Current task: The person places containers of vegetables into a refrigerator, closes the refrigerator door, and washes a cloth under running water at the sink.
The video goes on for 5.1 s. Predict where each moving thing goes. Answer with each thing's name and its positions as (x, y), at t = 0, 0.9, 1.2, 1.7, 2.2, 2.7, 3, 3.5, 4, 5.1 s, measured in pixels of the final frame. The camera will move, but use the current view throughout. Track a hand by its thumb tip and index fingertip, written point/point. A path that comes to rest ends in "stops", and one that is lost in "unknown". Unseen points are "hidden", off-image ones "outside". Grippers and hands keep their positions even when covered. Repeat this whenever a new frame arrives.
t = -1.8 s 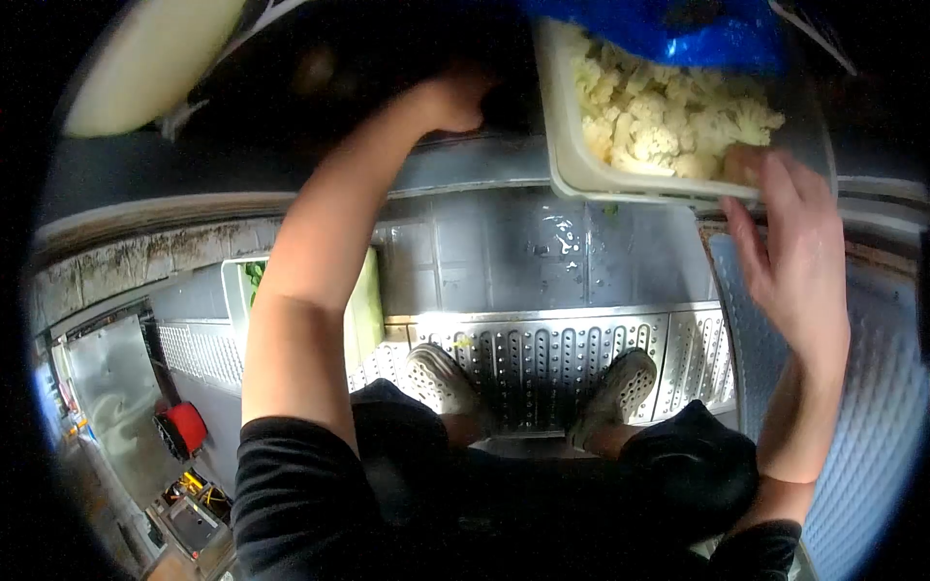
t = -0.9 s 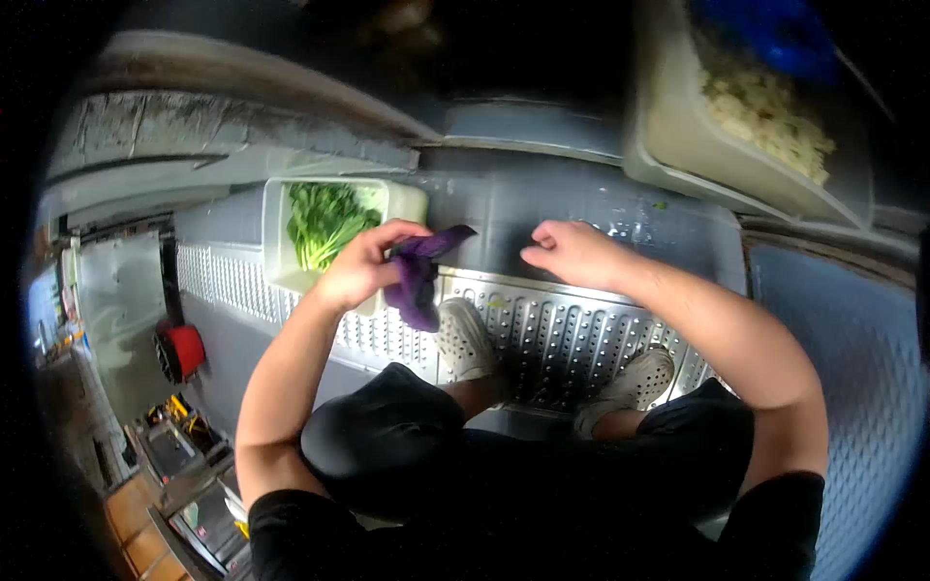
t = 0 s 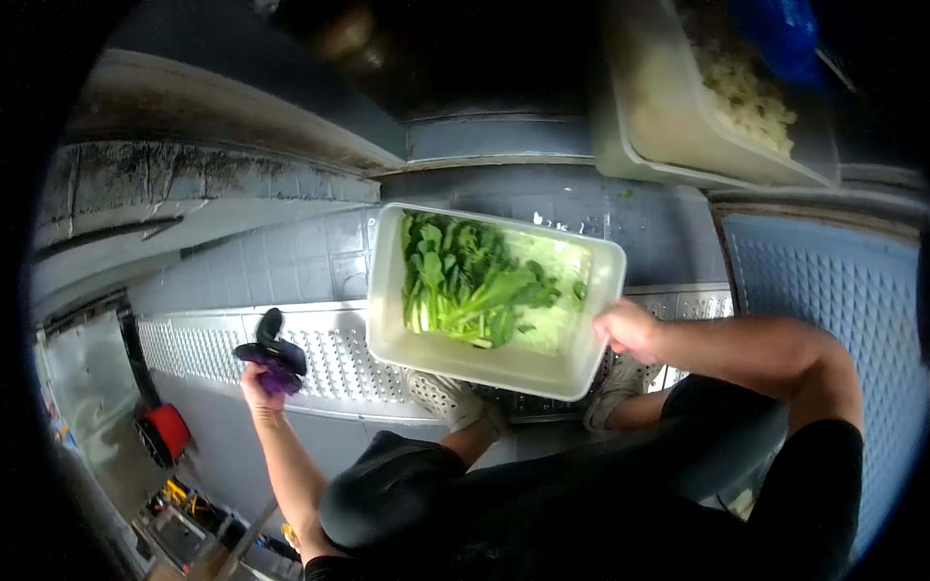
white tub of leafy greens: (494, 301) (530, 279) (491, 102) (504, 69) (504, 69) (504, 69) (504, 69) (504, 69) hidden hidden
white tub of cauliflower: (724, 99) (724, 99) (724, 99) (734, 104) (725, 75) (753, 91) (753, 91) (753, 91) hidden hidden
shallow white plastic tub: (639, 171) (639, 171) (639, 171) (655, 165) (649, 129) (660, 141) (660, 141) (660, 141) hidden hidden
purple and grey cloth: (273, 357) (341, 322) (339, 322) (423, 304) (488, 184) (500, 249) (541, 316) (623, 381) (732, 446) hidden
left hand: (262, 368)/(271, 339) (321, 326)/(338, 295) (320, 331)/(340, 299) (401, 302)/(446, 273) (480, 166)/(522, 148) (472, 249)/(519, 211) (494, 328)/(520, 324) (641, 358)/(646, 340) (765, 426)/(739, 382) unknown
right hand: (600, 335)/(589, 319) (599, 428)/(603, 423) (502, 216)/(494, 216) (772, 175)/(720, 185) (772, 122)/(719, 134) (785, 179)/(729, 175) (807, 228)/(744, 211) (806, 219)/(753, 210) unknown

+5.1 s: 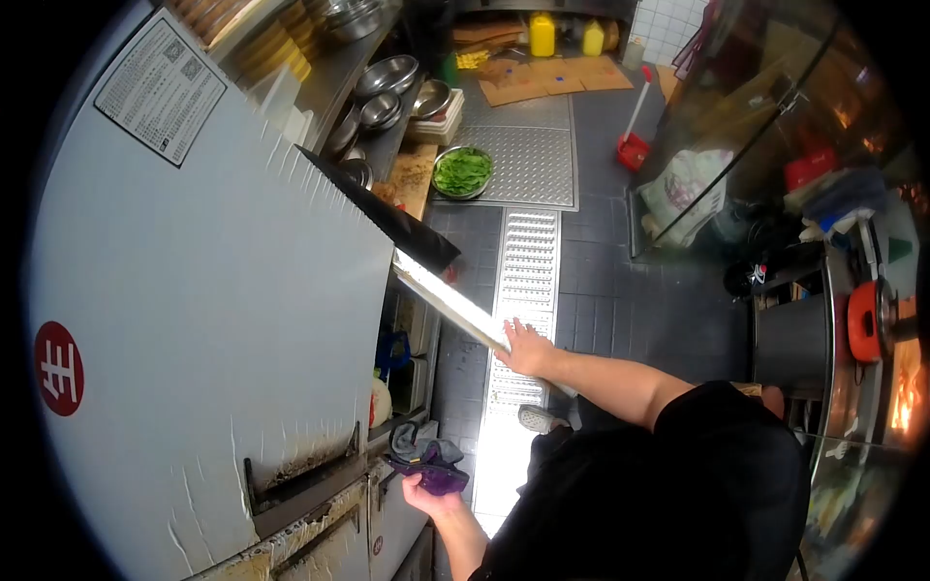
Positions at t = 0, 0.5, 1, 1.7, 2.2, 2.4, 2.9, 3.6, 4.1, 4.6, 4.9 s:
purple and grey cloth: (426, 462) (437, 377) (457, 176) outside outside outside outside outside outside stops
refrigerator door: (472, 320) (419, 337) (419, 337) hidden hidden hidden hidden hidden hidden hidden hidden
left hand: (416, 476)/(410, 448) (425, 393)/(418, 364) (450, 177)/(440, 170) outside outside outside outside outside outside outside outside
right hand: (499, 354)/(511, 321) (638, 295)/(648, 276) (648, 162)/(651, 160) (668, 151)/(662, 149) (616, 36)/(619, 41) outside outside outside outside outside outside

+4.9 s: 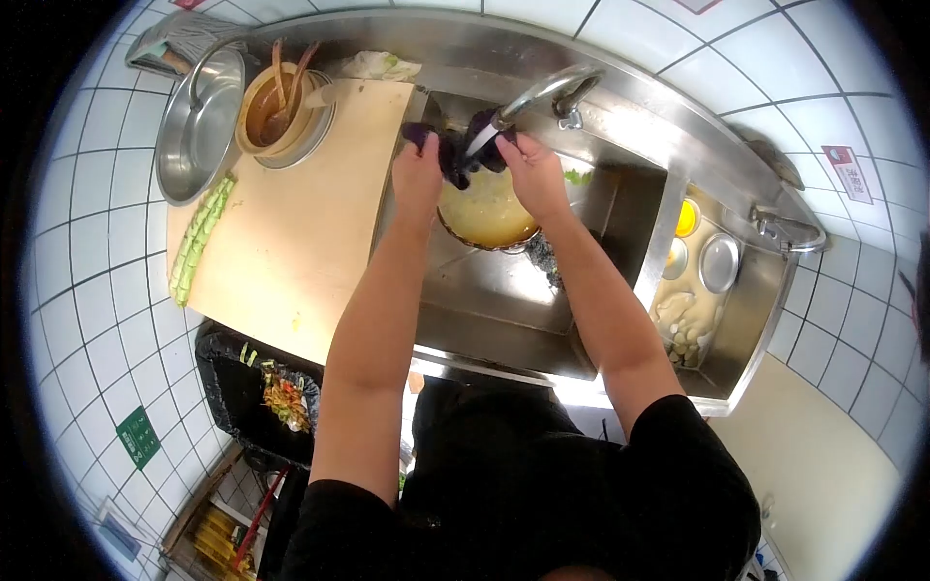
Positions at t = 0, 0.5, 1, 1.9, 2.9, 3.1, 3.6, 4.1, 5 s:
purple and grey cloth: (458, 150) (465, 143) (490, 158) (488, 151) (494, 150) (487, 140) (477, 119) (503, 152) (473, 122)
left hand: (436, 135)/(436, 137) (461, 137)/(473, 136) (454, 108)/(487, 115) (446, 132)/(466, 125) (449, 104)/(476, 116) (440, 103)/(467, 105) (486, 120)/(469, 107) (502, 140)/(482, 113) (467, 117)/(457, 114)
right hand: (501, 144)/(500, 136) (468, 180)/(456, 162) (536, 139)/(518, 138) (523, 123)/(501, 118) (523, 123)/(493, 123) (524, 121)/(493, 115) (497, 122)/(480, 116) (515, 115)/(487, 111) (494, 112)/(477, 105)

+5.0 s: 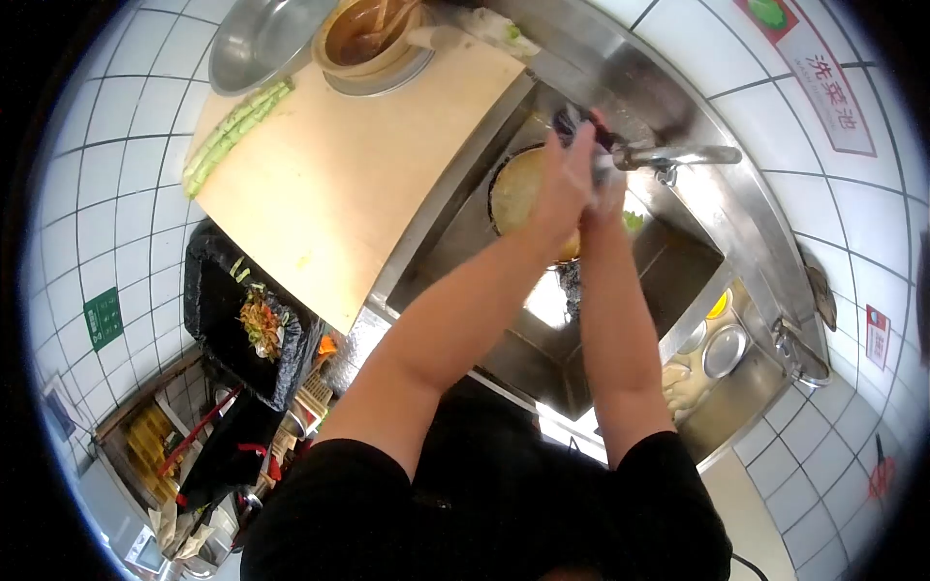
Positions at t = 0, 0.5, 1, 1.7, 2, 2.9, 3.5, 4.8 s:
purple and grey cloth: (584, 139) (583, 137) (585, 142) (588, 148) (598, 188) (578, 157) hidden (586, 163)
left hand: (586, 136)/(571, 123) (592, 139)/(585, 122) (591, 154)/(587, 152) (591, 159)/(580, 127) (591, 170)/(597, 132) (556, 114)/(570, 112) (593, 164)/(586, 144) (581, 154)/(563, 131)
right hand: (607, 139)/(592, 123) (624, 141)/(593, 127) (588, 154)/(574, 144) (625, 133)/(601, 121) (622, 156)/(599, 146) (588, 148)/(587, 121) (616, 127)/(570, 117) (614, 159)/(606, 148)

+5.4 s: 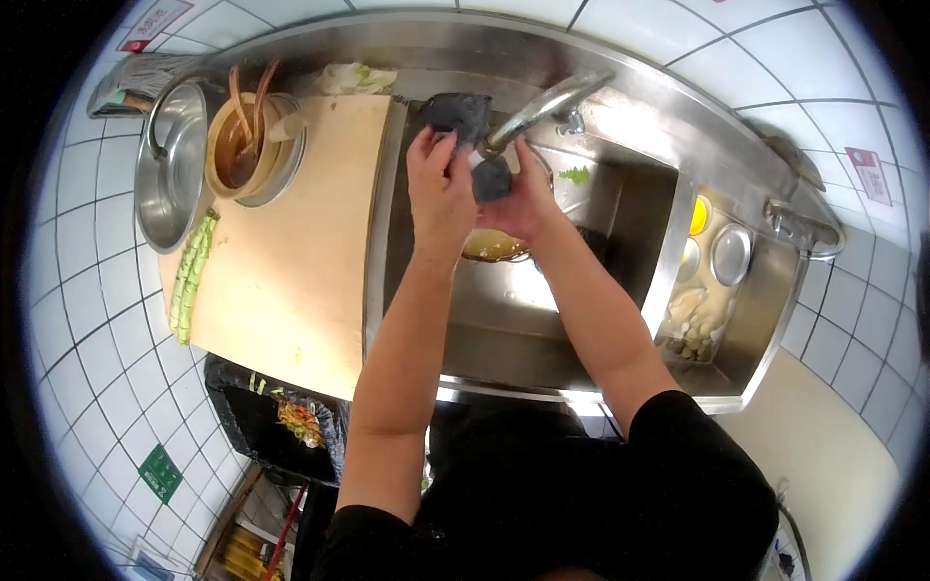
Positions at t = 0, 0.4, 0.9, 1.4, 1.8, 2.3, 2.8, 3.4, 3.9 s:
purple and grey cloth: (471, 142) (490, 166) (493, 173) (449, 178) (448, 183) (460, 179) (464, 173) (469, 202) (474, 225)
left hand: (462, 150)/(452, 130) (452, 161)/(445, 147) (480, 152)/(466, 171) (444, 145)/(451, 153) (444, 148)/(449, 144) (413, 141)/(437, 145) (439, 154)/(453, 144) (466, 159)/(461, 166) (483, 181)/(478, 176)
right hand: (521, 133)/(466, 157) (516, 130)/(488, 128) (489, 129)/(476, 135) (458, 169)/(461, 168) (462, 169)/(458, 171) (466, 141)/(456, 143) (455, 209)/(463, 129) (474, 150)/(471, 148) (467, 149)/(443, 158)

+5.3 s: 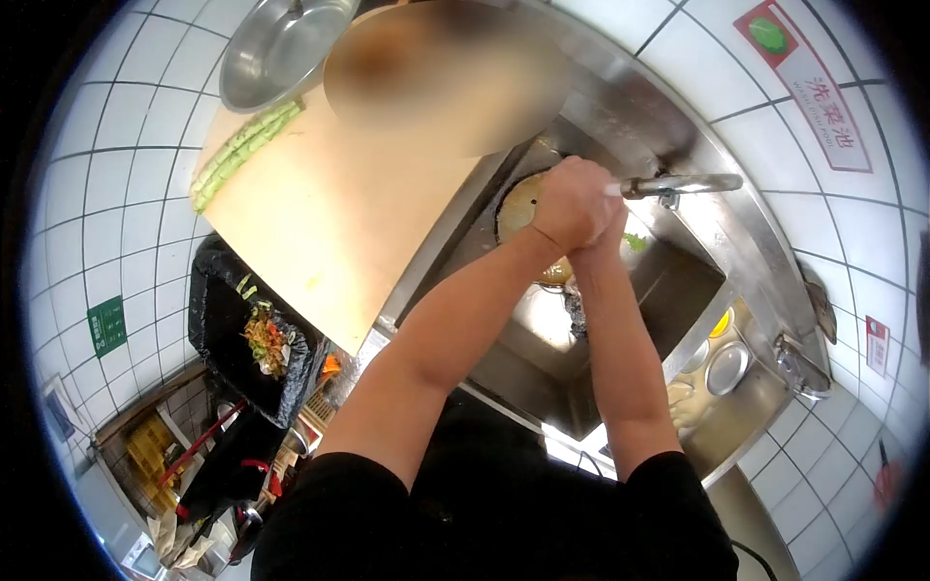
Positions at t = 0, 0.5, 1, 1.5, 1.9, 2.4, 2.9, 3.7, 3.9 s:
purple and grey cloth: hidden (584, 189) (584, 201) (590, 207) (617, 269) (602, 257) hidden hidden hidden
left hand: (616, 196)/(606, 189) (583, 174)/(585, 174) (572, 182)/(587, 184) (588, 203)/(596, 195) (636, 280)/(629, 211) (614, 260)/(606, 234) (647, 325)/(643, 312) (665, 343)/(654, 338) (663, 350)/(654, 343)
right hand: (612, 180)/(588, 169) (612, 179)/(613, 168) (665, 201)/(679, 199) (681, 224)/(673, 218) (630, 251)/(607, 235) (623, 262)/(616, 237) (685, 288)/(638, 265) (665, 302)/(627, 284) (656, 307)/(620, 289)

